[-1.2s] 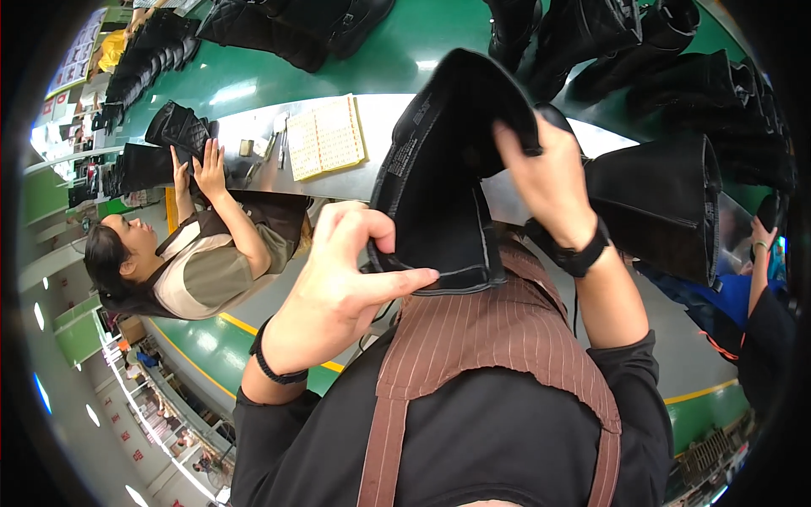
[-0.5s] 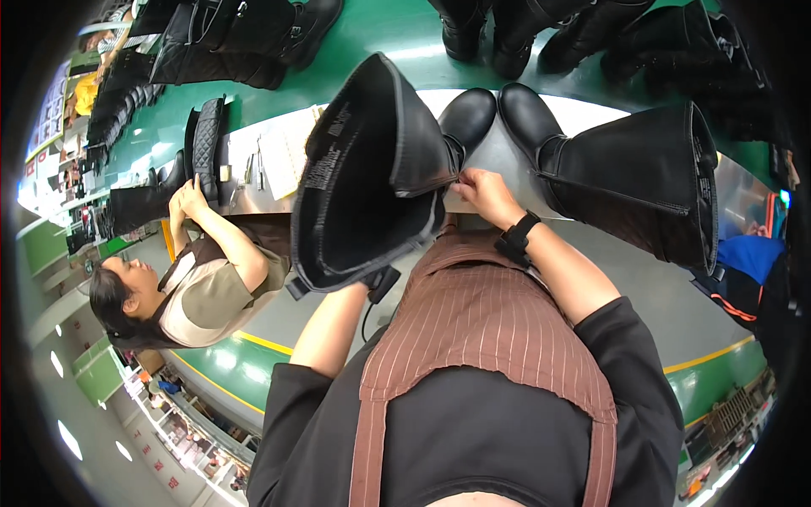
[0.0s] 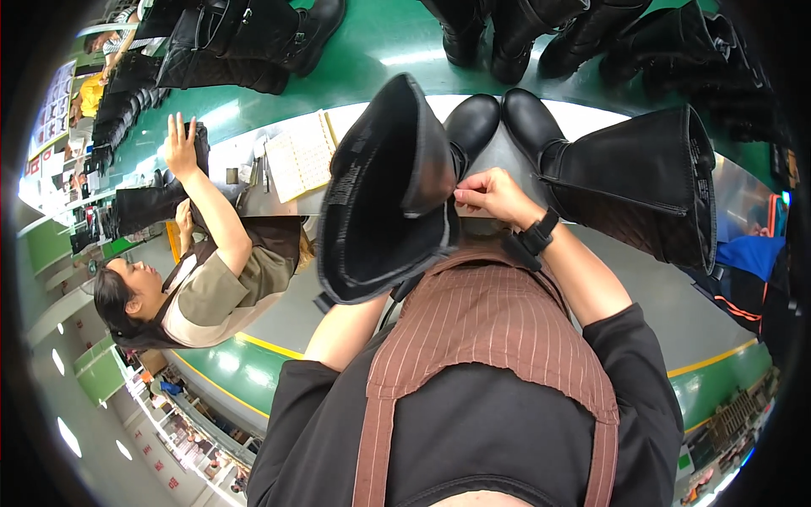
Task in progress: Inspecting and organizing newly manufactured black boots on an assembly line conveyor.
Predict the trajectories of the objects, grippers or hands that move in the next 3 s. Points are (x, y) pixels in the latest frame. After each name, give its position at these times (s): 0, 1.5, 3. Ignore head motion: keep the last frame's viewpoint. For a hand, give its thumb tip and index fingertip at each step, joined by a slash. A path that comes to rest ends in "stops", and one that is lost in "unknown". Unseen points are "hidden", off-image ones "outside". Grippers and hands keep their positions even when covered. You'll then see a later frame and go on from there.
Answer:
tall black leather boot: (412, 180) (399, 144) (299, 254)
left hand: (440, 212)/(435, 202) (426, 210)/(405, 182) (361, 254)/(341, 217)
right hand: (452, 194)/(452, 199) (428, 176)/(435, 192) (490, 86)/(481, 41)

